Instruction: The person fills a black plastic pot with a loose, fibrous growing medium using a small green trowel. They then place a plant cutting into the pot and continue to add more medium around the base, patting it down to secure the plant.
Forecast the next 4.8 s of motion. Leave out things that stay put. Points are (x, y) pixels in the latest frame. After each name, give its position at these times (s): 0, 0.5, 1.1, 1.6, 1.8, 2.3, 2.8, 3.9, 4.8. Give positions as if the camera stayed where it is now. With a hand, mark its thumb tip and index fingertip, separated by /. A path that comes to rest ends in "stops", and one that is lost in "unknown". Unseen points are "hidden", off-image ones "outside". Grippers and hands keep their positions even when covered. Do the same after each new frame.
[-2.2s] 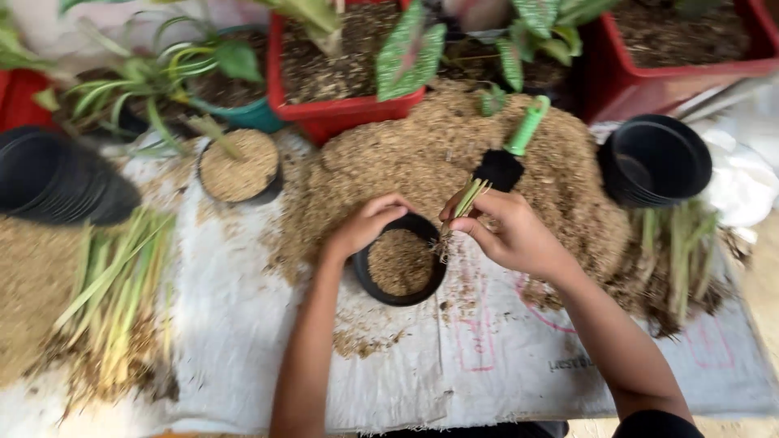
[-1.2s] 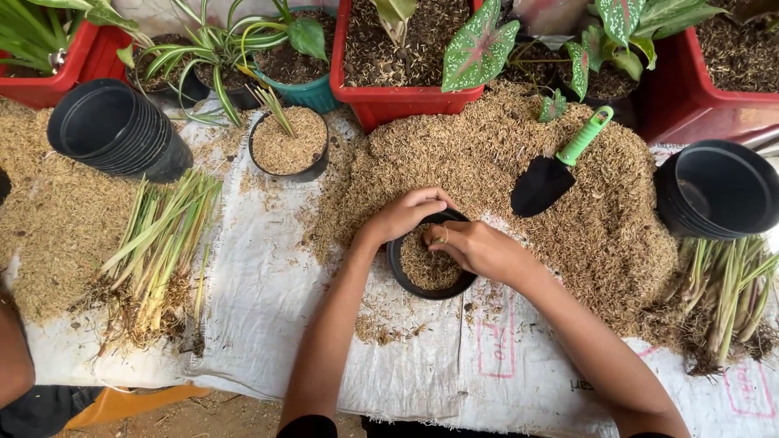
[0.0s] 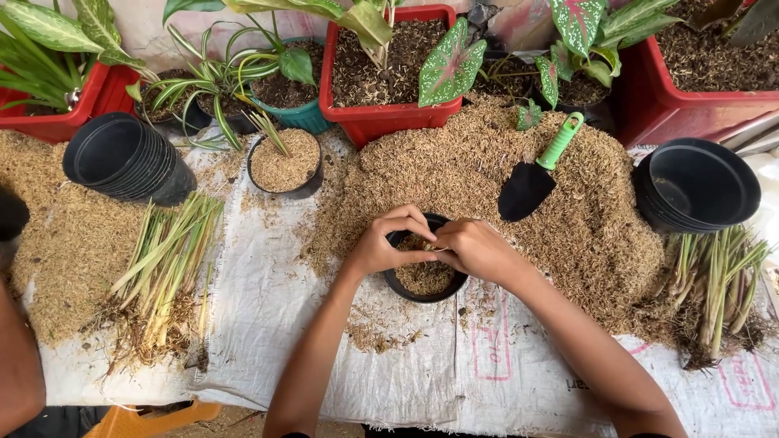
green-handled trowel: (540, 169) (540, 169) (541, 175) (550, 227) (532, 233) (511, 233) (472, 226) (497, 213) (448, 221)
plant cutting: (431, 246) (426, 242) (421, 242) stops
left hand: (434, 258)/(432, 241) (433, 256)/(423, 250) (429, 253)/(418, 250) (427, 249)/(413, 250) (425, 250)/(412, 251) stops
right hand: (436, 254)/(438, 252) (568, 132)/(599, 109) (555, 154)/(574, 134) (593, 233)/(595, 224) (547, 242)/(570, 231) (535, 245)/(545, 245) (475, 239)/(493, 239) (506, 215)/(523, 211) (470, 213)/(475, 202)

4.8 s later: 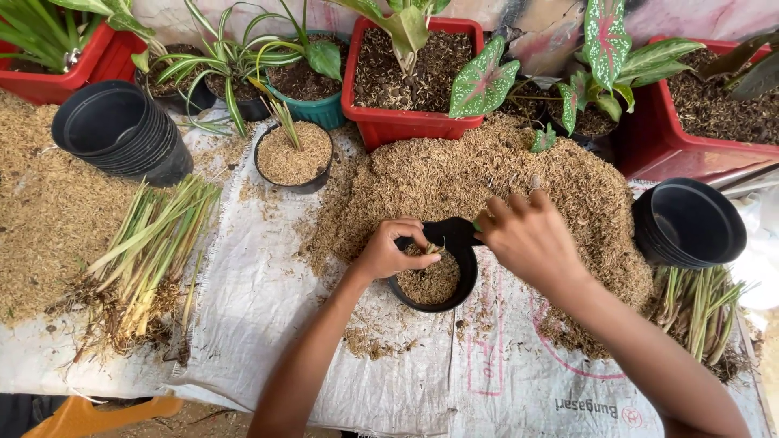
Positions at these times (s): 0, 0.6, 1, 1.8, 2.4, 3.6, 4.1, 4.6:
green-handled trowel: (464, 232) (469, 262) (515, 234) (498, 206) (485, 218) (483, 227) (477, 235) (478, 240)
left hand: (436, 257)/(428, 254) (436, 256)/(428, 253) (437, 260)/(423, 255) (451, 254)/(441, 250) (445, 254)/(436, 250) (441, 255)/(433, 251) stops
right hand: (490, 227)/(495, 217) (488, 253)/(502, 247) (537, 237)/(555, 226) (469, 232)/(483, 200) (470, 235)/(514, 167) (461, 244)/(513, 203) (459, 252)/(499, 211) (460, 254)/(493, 212)

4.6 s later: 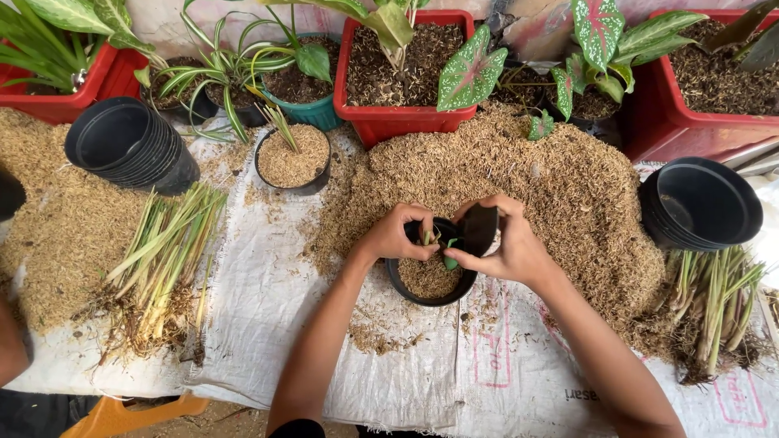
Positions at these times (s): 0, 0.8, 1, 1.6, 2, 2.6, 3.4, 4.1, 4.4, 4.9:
green-handled trowel: (471, 234) (467, 231) (469, 230) (476, 229) (480, 242) (471, 248) (472, 261) (476, 243) (473, 245) (470, 239)
right hand: (455, 248)/(485, 204) (448, 246)/(488, 203) (446, 248)/(488, 201) (459, 242)/(493, 198) (464, 259)/(493, 211) (459, 268)/(499, 219) (457, 286)/(490, 238) (468, 261)/(501, 213) (458, 261)/(490, 216) (458, 256)/(485, 211)

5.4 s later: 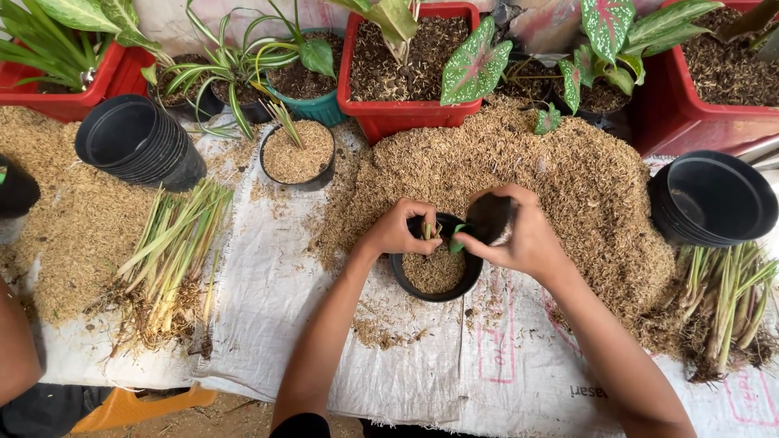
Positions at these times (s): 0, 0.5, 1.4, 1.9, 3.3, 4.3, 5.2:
green-handled trowel: (480, 224) (486, 221) (513, 213) (519, 208) (473, 245) (478, 230) (480, 242)
plant cutting: (430, 231) (429, 238) (455, 253) (455, 253) (432, 245) stops
left hand: (439, 242)/(431, 236) (433, 257)/(445, 221) (441, 220)/(453, 196) (428, 226)/(444, 217) (440, 260)/(437, 244) stops
right hand: (464, 233)/(499, 190) (468, 237)/(516, 188) (492, 228)/(547, 179) (497, 220)/(550, 168) (462, 257)/(486, 211) (465, 238)/(498, 196) (467, 253)/(492, 208)

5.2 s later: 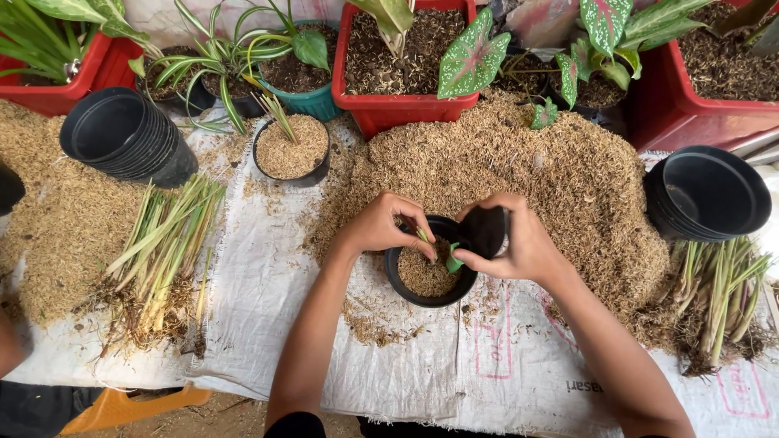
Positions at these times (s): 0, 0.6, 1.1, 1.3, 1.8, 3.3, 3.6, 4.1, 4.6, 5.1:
green-handled trowel: (475, 237) (483, 229) (463, 210) (443, 204) (448, 200) (463, 215) (459, 209) (476, 200) (531, 175) (576, 305)
right hand: (462, 249)/(487, 204) (467, 236)/(497, 189) (448, 216)/(476, 172) (430, 221)/(446, 170) (434, 218)/(460, 168) (453, 263)/(452, 172) (461, 251)/(439, 181) (463, 235)/(454, 203) (543, 210)/(539, 180) (596, 330)/(597, 311)

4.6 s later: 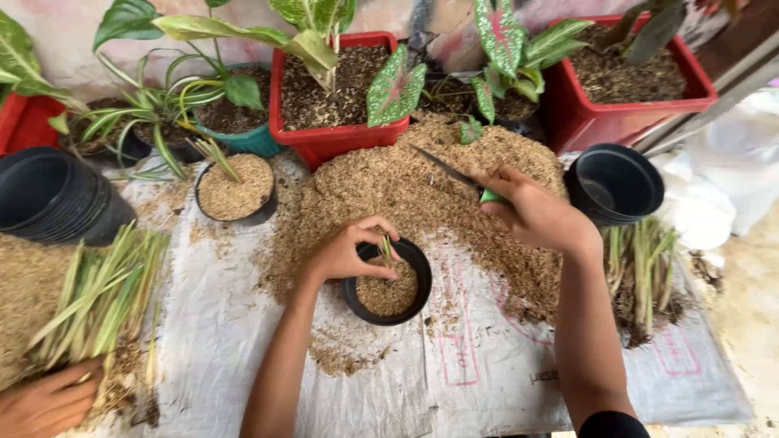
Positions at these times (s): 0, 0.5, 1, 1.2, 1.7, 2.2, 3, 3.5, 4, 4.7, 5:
black plastic pot with growing medium: (387, 282) (382, 281) (377, 280) (380, 279) (387, 262) stops
green-handled trowel: (469, 183) (530, 296) (495, 258) (488, 242) (491, 239) (490, 237) (430, 223) (411, 219) (420, 223) (406, 212) (403, 211)
plant cutting: (387, 251) (384, 254) (378, 252) (381, 247) (382, 230) (379, 236) stops
left hand: (398, 278)/(397, 258) (392, 281)/(386, 268) (391, 278)/(390, 260) (393, 275)/(391, 259) (393, 247)/(386, 237) (393, 260)/(394, 239) (393, 243)/(391, 236) stops
right hand: (484, 212)/(476, 185) (551, 314)/(549, 297) (506, 269)/(514, 256) (496, 252)/(509, 243) (495, 246)/(508, 237) (497, 240)/(511, 233) (450, 224)/(456, 208) (437, 216)/(434, 206) (443, 219)/(443, 209) (424, 205)/(428, 194) (419, 205)/(416, 190)

